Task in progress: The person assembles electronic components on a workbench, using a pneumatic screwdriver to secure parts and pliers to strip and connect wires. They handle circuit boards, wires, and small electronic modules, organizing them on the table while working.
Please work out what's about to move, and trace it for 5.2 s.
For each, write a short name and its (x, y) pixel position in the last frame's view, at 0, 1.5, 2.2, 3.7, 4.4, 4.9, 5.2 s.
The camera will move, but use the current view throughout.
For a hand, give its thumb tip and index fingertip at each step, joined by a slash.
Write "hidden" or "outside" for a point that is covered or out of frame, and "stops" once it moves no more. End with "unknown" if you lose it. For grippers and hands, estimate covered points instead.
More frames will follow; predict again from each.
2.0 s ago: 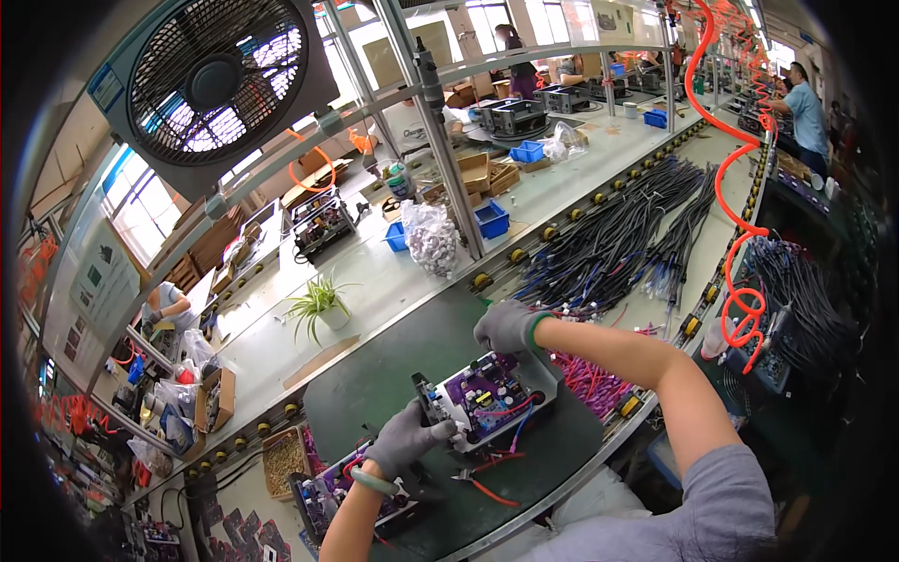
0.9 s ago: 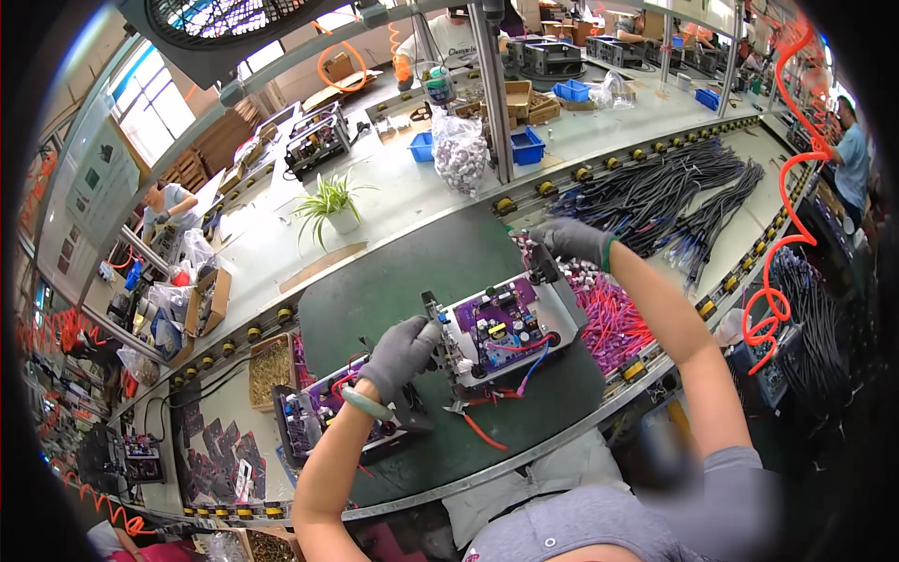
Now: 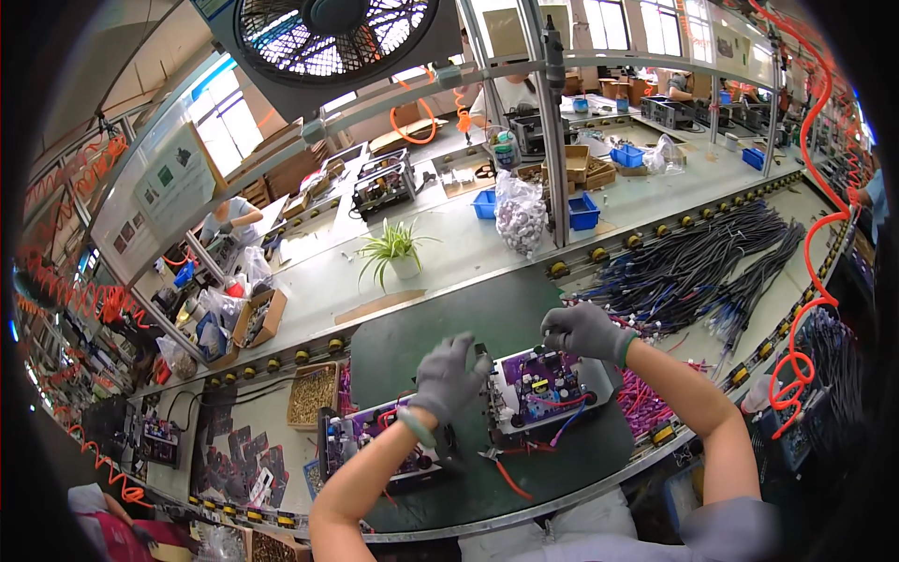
blue wire with pink terminal: (566, 426) (566, 426) (566, 426) (566, 426) (566, 426) (566, 426) (590, 414)
left hand: (489, 354)/(476, 338) (545, 323)/(543, 330) (544, 328)/(544, 333) (502, 438)/(485, 387) (503, 439)/(483, 389) (521, 430)/(513, 398) (591, 433)/(587, 411)
right hand: (549, 337)/(545, 327) (552, 326)/(546, 312) (555, 326)/(550, 321) (573, 338)/(572, 338) (569, 345)/(564, 340) (577, 393)/(578, 388) (595, 414)/(588, 406)

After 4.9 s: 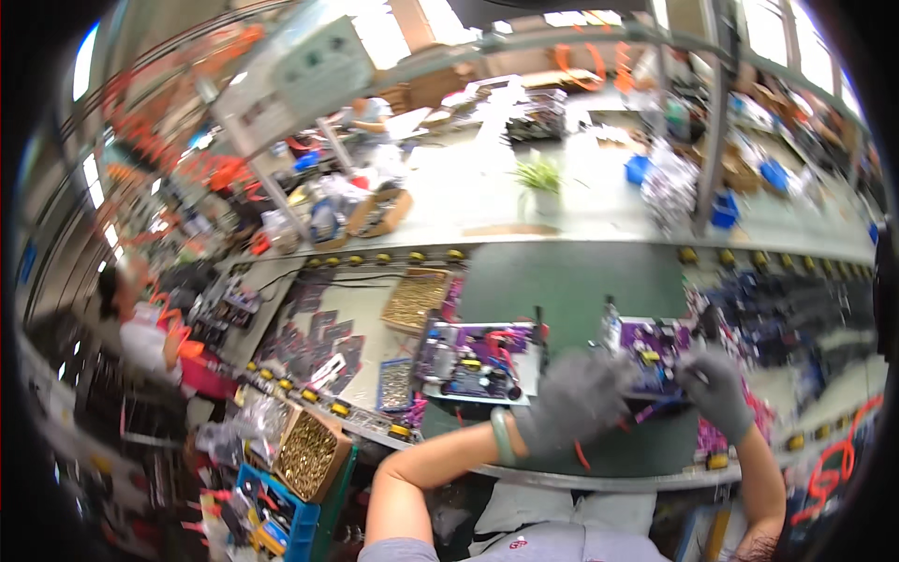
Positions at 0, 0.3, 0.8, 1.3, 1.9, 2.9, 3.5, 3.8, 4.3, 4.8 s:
blue wire with pink terminal: (656, 407) (676, 407) (674, 389) hidden hidden (669, 365) (681, 354) stops
left hand: (617, 394)/(626, 358) (666, 427)/(672, 404) (665, 389)/(657, 390) (683, 382)/(690, 410) (656, 429)/(671, 404) (665, 401)/(665, 374) (672, 390)/(678, 422) (670, 438)/(679, 404) (660, 443)/(671, 417) (600, 344)/(606, 319)
right hand: (677, 380)/(681, 374) (682, 408)/(680, 397) (675, 395)/(678, 383) (687, 376)/(691, 374) (675, 359)/(678, 357) (671, 366)/(674, 354) (682, 393)/(687, 389) (684, 344)/(688, 347) (681, 351)/(682, 352) (641, 336)/(646, 322)

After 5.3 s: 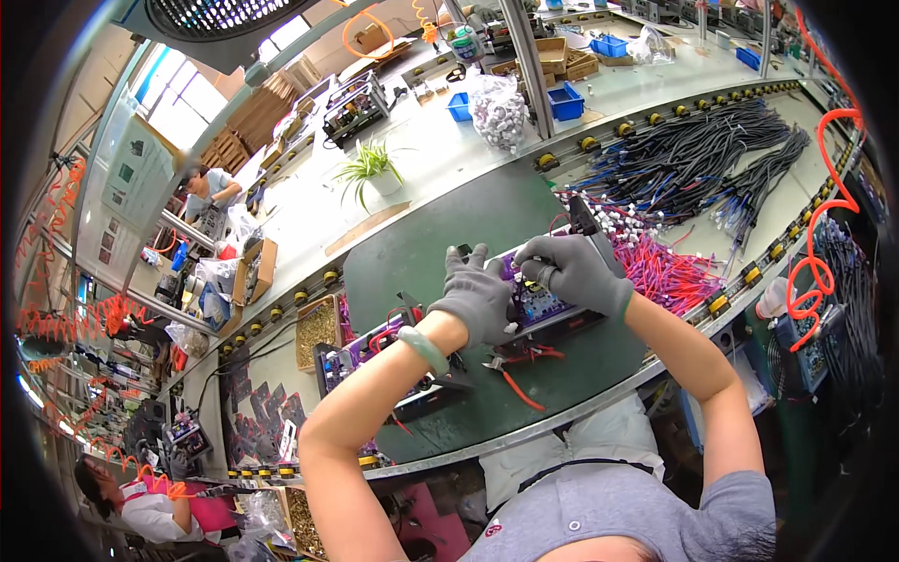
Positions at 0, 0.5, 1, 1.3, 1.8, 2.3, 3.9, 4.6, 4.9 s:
open metal chassis with purple circuit board: (537, 289) (538, 287) (545, 280) (549, 275) (550, 277) (552, 281) (547, 286) stops
left hand: (502, 323)/(500, 304) (515, 283)/(507, 277) (494, 253)/(491, 253) (504, 246)/(497, 246) (500, 252)/(494, 252) (504, 247)/(501, 247) (493, 258)/(486, 253) (491, 261)/(482, 254) (488, 270)/(482, 264)
right hand: (525, 265)/(520, 260) (522, 265)/(518, 257) (509, 332)/(504, 315) (523, 319)/(522, 313) (529, 320)/(528, 316) (519, 325)/(521, 322) (499, 257)/(497, 261) (503, 255)/(501, 256) (498, 267)/(496, 270)

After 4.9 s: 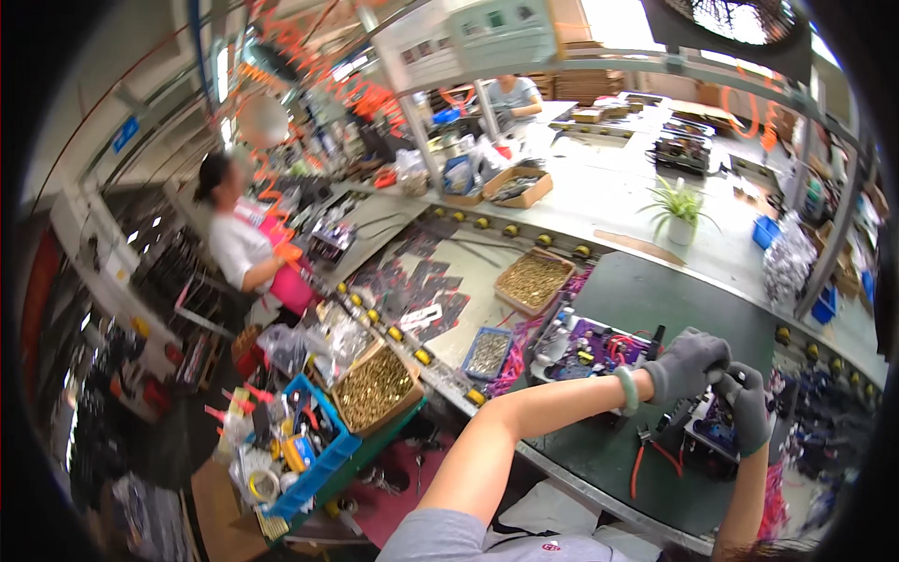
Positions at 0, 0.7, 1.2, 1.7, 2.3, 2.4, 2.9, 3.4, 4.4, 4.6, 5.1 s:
left hand: (716, 372)/(719, 364) (713, 383)/(714, 370) (716, 379)/(718, 363) (703, 364)/(713, 342) (701, 367)/(690, 380) (701, 367)/(690, 381) (698, 371)/(683, 377) (718, 379)/(721, 368) (685, 393)/(677, 378) (686, 393)/(677, 380) (685, 398)/(675, 387)
right hand: (720, 376)/(716, 376) (709, 385)/(711, 387) (707, 391)/(712, 383) (719, 389)/(721, 382) (710, 396)/(710, 395) (710, 395)/(710, 394) (714, 391)/(715, 388) (717, 388)/(715, 385) (706, 388)/(697, 391) (707, 386)/(700, 390) (705, 385)/(699, 400)

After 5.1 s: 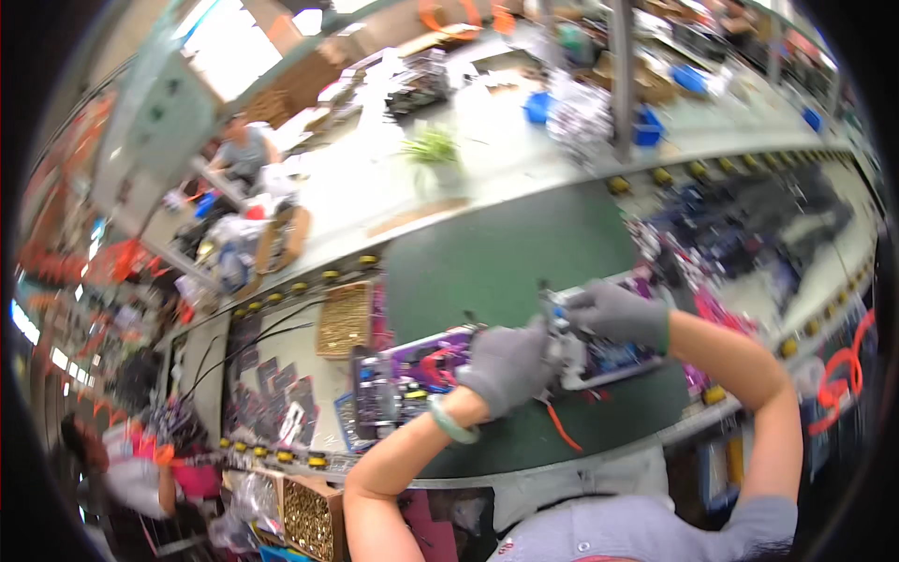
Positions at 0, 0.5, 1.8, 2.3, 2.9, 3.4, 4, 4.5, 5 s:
open metal chassis with purple circuit board: (607, 330) (614, 323) (619, 317) (616, 317) (616, 334) stops
red wire with pink terminals: hidden hidden hidden hidden (666, 338) (625, 312) (569, 252) (618, 258) (614, 286)
red wire with pink terminals: hidden hidden hidden hidden (681, 297) (666, 289) (649, 282) (643, 288) (640, 270)
left hand: (552, 346)/(535, 339) (565, 332)/(538, 322) (581, 302)/(544, 287) (582, 304)/(543, 293) (670, 357)/(668, 341) (631, 324)/(638, 320) (590, 271)/(576, 282) (618, 272)/(598, 290) (612, 310)/(611, 307)
right hand: (564, 319)/(571, 331) (639, 249)/(631, 249) (694, 338)/(701, 325) (737, 303)/(741, 304) (673, 315)/(680, 303) (640, 310)/(642, 296) (642, 297)/(645, 289) (639, 308)/(644, 302) (645, 314)/(647, 310)

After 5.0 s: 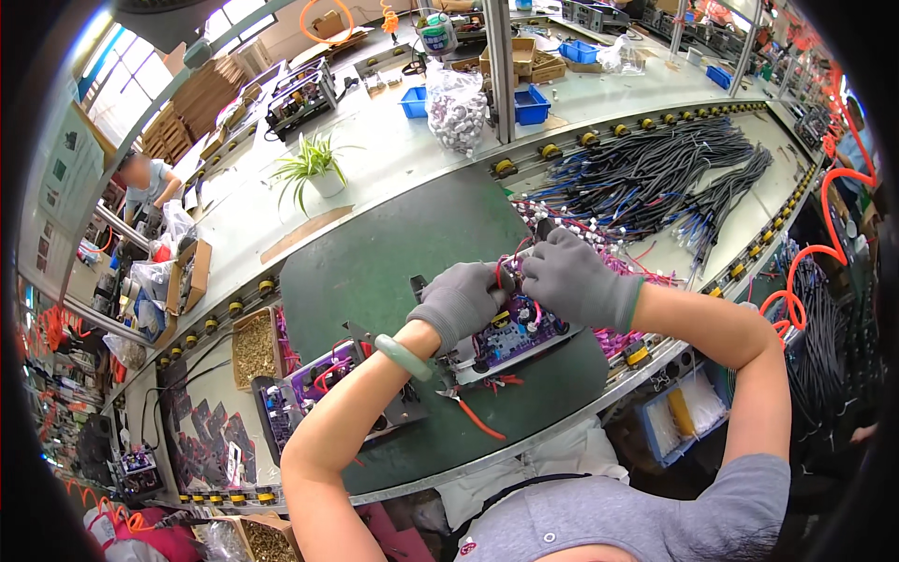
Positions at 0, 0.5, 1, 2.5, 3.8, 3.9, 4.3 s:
red wire with pink terminals: (500, 270) (506, 277) (506, 272) (472, 258) (495, 269) (496, 280) (524, 264)
left hand: (502, 294)/(501, 291) (508, 300)/(503, 294) (506, 296)/(499, 290) (502, 285)/(492, 289) (504, 297)/(496, 290) (507, 297)/(502, 288) (528, 276)/(524, 268)
right hand: (538, 293)/(539, 288) (541, 295)/(533, 294) (538, 291)/(535, 289) (516, 278)/(524, 268) (519, 280)/(525, 270) (521, 280)/(527, 271) (544, 262)/(542, 254)

